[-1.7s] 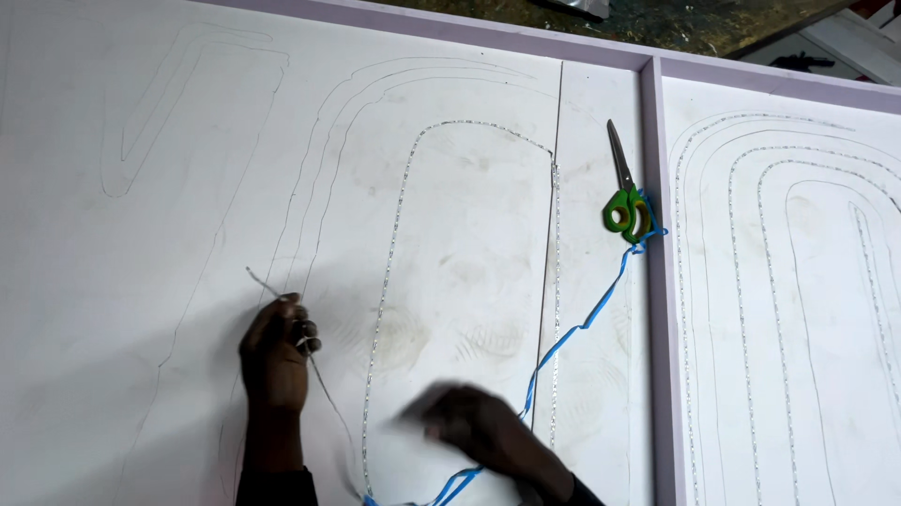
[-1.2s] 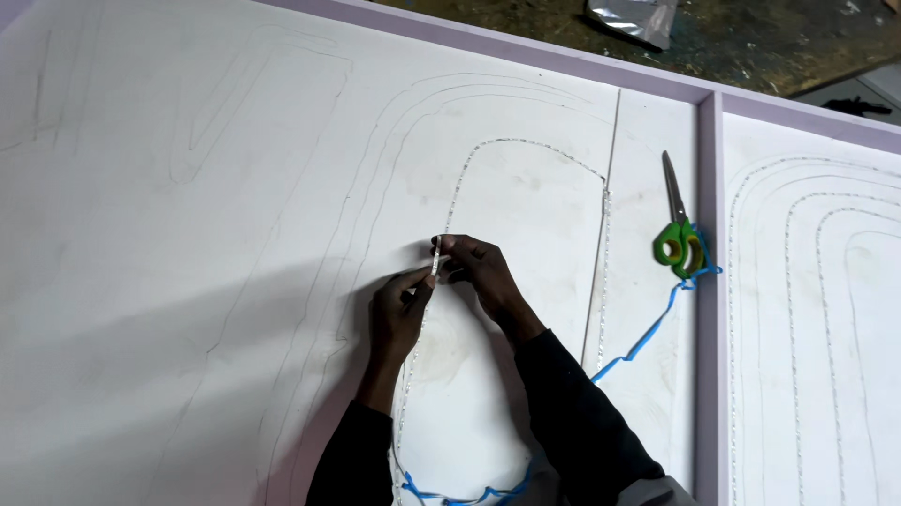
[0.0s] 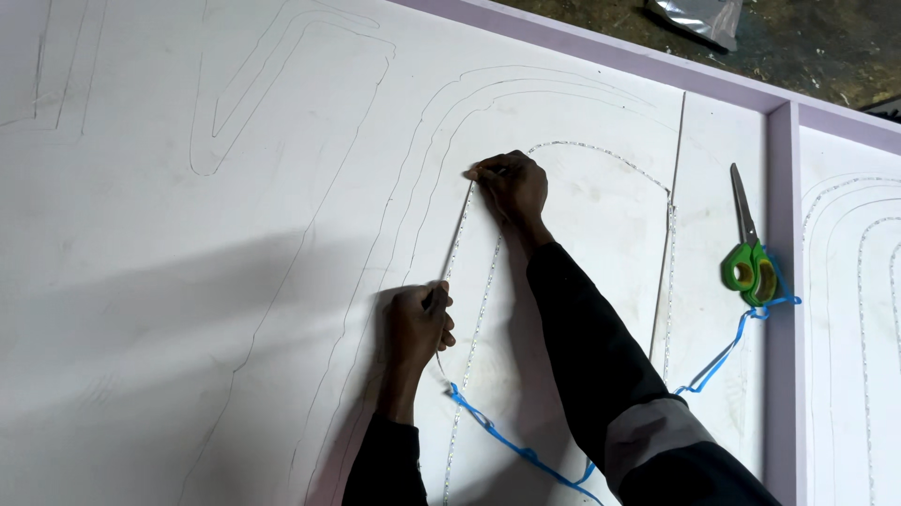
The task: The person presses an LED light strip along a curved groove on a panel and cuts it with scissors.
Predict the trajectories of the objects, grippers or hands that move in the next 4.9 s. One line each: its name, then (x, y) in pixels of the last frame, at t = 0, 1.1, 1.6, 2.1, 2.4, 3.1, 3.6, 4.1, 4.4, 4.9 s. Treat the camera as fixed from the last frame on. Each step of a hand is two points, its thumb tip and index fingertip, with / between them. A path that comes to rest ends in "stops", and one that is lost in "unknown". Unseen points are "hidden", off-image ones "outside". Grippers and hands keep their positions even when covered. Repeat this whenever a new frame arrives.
white LED light strip: (450, 260) (451, 260) (439, 280) (427, 320) (417, 347) (393, 405) (391, 413) (385, 441) (384, 451) (387, 456)
left hand: (442, 286)/(453, 304) (438, 290)/(449, 323) (416, 330)/(424, 364) (399, 408)/(413, 416) (384, 452)/(397, 472) outside outside outside outside outside
right hand: (468, 173)/(475, 168) (471, 172)/(478, 168) (469, 176)/(477, 175) (458, 195)/(464, 184) (454, 198)/(467, 185) (439, 257)/(450, 220) (425, 303)/(444, 255) (403, 387)/(416, 342) (389, 447)/(402, 411) outside/(376, 501)

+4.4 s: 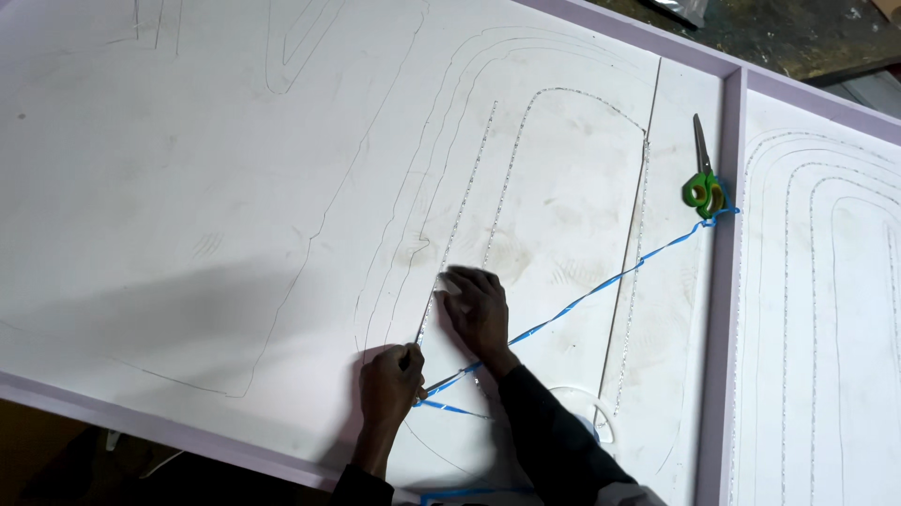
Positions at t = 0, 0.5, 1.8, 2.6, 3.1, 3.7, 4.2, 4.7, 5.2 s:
white LED light strip: (432, 298) (432, 307) (427, 329) (422, 335) (425, 337) (425, 338) (423, 341) (422, 346) (426, 356)
left hand: (413, 346)/(417, 381) (415, 347)/(415, 373) (428, 318)/(439, 307) (430, 310)/(437, 302) (432, 314)/(431, 312) (429, 315)/(429, 314) (431, 316)/(433, 309) (431, 332)/(433, 309) (434, 360)/(434, 313)
right hand: (435, 298)/(443, 275) (421, 342)/(421, 345) (392, 424)/(393, 424) (400, 386)/(407, 390) (434, 381)/(419, 389) (419, 383)/(414, 391) (412, 392)/(410, 400) (415, 393)/(411, 401) (425, 404)/(424, 408)

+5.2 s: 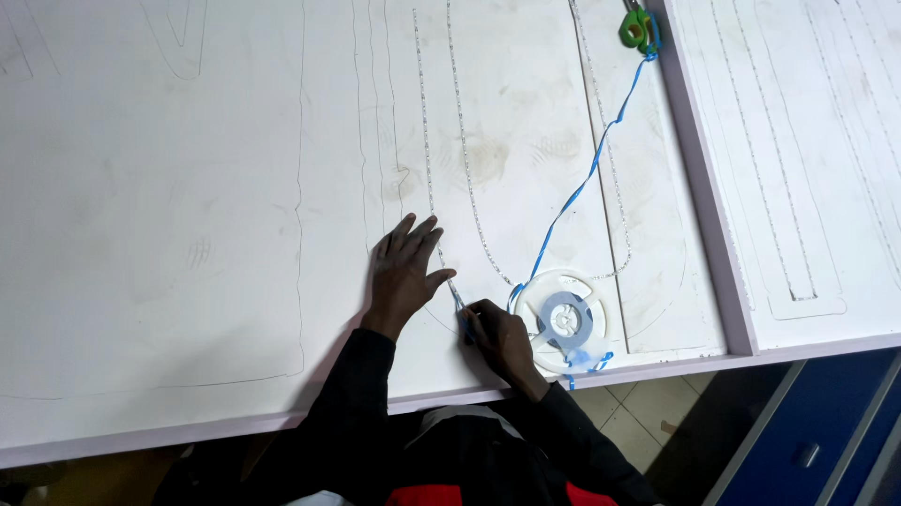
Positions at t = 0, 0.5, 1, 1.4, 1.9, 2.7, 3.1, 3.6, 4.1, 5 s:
white LED light strip: (448, 274) (449, 283) (451, 287) (450, 286) (452, 280) (458, 289) (469, 298) (477, 305) stops
white plastic reel: (563, 319) (563, 319) (563, 319) (563, 319) (563, 319) (563, 319) (563, 319) (563, 319) (591, 328) (622, 308)
left hand: (456, 276)/(438, 236) (457, 280)/(441, 242) (451, 273)/(440, 250) (449, 269)/(442, 249) (445, 252)/(441, 248) (450, 272)/(438, 265) (468, 292)/(440, 266) (471, 296)/(442, 265) (472, 302)/(445, 270) (470, 308)/(468, 302)
right hand: (465, 312)/(465, 319) (476, 322)/(480, 323) (484, 333)/(489, 343) (462, 315)/(470, 315) (468, 312)/(473, 327) (484, 318)/(493, 337) (506, 317)/(512, 331) (523, 314)/(524, 322) (555, 347)/(557, 326) (608, 333)/(609, 314)

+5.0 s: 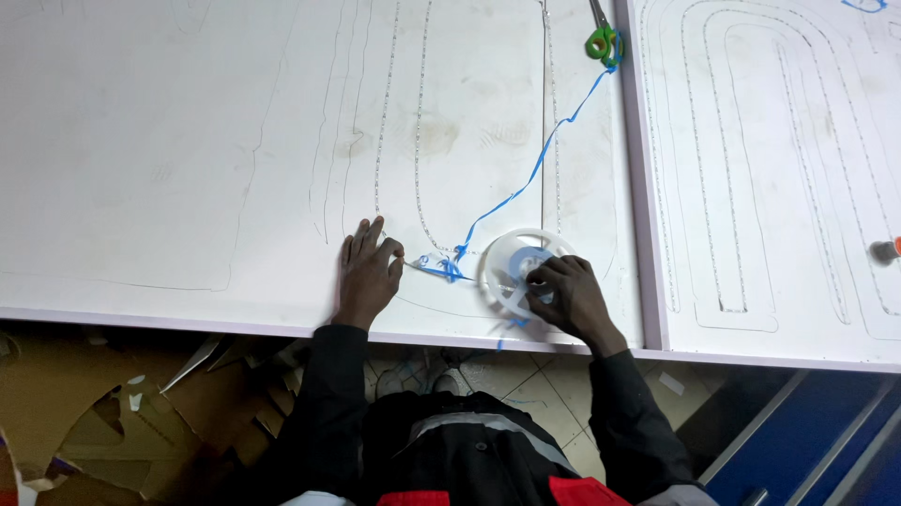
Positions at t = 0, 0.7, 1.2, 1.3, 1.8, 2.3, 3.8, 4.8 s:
white LED light strip: (411, 264) (408, 270) (418, 273) (420, 271) (427, 275) (429, 279) (499, 266) (459, 281)
white plastic reel: (529, 273) (535, 268) (535, 268) (535, 268) (531, 255) (536, 269) (596, 274) (589, 281)
blue backing tape: (531, 179) (527, 185) (602, 272) (628, 261) (614, 235) stops
left hand: (399, 263)/(399, 257) (402, 263)/(399, 260) (400, 262)/(396, 265) (401, 264)/(398, 266) (403, 264)/(401, 261) (404, 263)/(400, 260) (490, 272)/(494, 268) (457, 264)/(462, 246)
right hand: (522, 302)/(527, 285) (443, 274)/(438, 269) (708, 301)/(712, 299) (758, 280)/(762, 280) (491, 287)/(502, 245) (533, 258)/(540, 216) (611, 280)/(638, 308) (505, 287)/(497, 282)

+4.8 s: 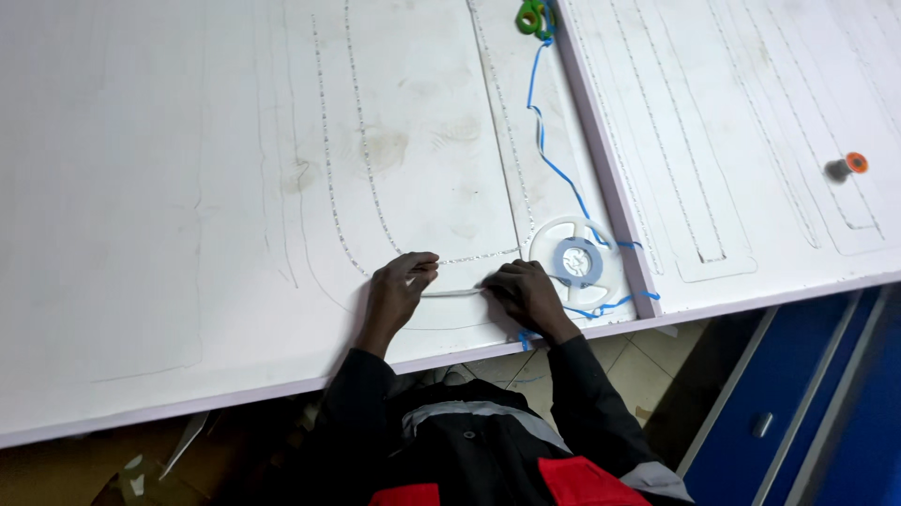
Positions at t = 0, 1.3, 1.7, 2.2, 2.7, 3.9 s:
white LED light strip: (443, 294) (409, 300) (417, 301) (429, 302) (429, 307) (442, 304)
left hand: (437, 278)/(438, 258) (388, 293)/(385, 291) (390, 296)/(386, 294) (392, 293)/(389, 295) (381, 289)/(381, 288) (404, 298)/(392, 301)
right hand: (490, 289)/(481, 285) (434, 305)/(438, 299) (451, 300)/(456, 301) (483, 307)/(491, 313) (483, 320)/(492, 326) (492, 302)/(498, 307)

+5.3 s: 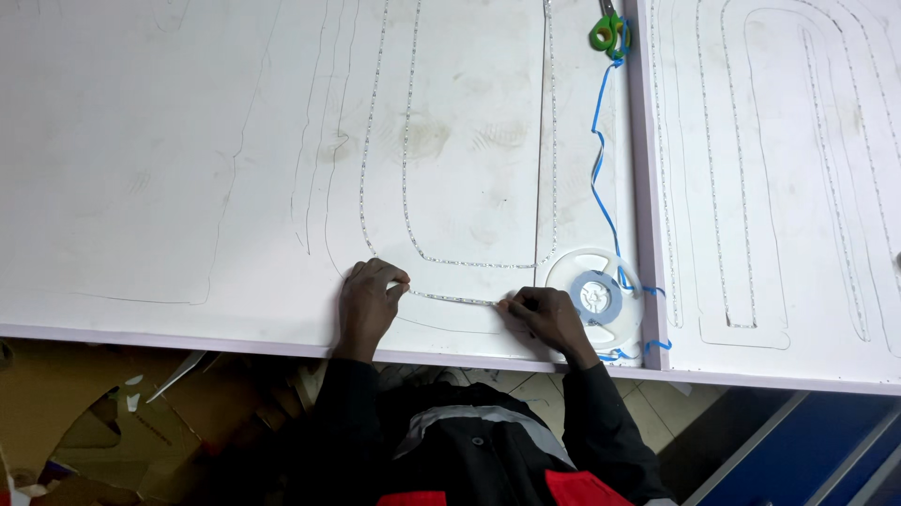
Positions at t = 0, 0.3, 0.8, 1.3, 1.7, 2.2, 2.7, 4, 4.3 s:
white LED light strip: (450, 299) (446, 298) (449, 299) (451, 299) (478, 304) (495, 305) (511, 308) stops
white plastic reel: (594, 297) (594, 297) (594, 297) (594, 297) (594, 297) (594, 297) (591, 285) (655, 172) (660, 175)
left hand: (404, 286)/(405, 283) (401, 286)/(403, 284) (407, 288)/(405, 286) (419, 294)/(411, 290) (458, 318)/(465, 307) (477, 331)/(487, 310) (485, 335)/(496, 310) (495, 316)/(499, 306) (494, 314)/(496, 309)
right hand: (503, 303)/(514, 316) (501, 306)/(508, 317) (503, 307)/(513, 317) (503, 307)/(512, 315) (502, 307)/(511, 315) (505, 307)/(513, 312) (589, 294)/(626, 278) (670, 202)/(680, 195) (707, 200)/(709, 178)

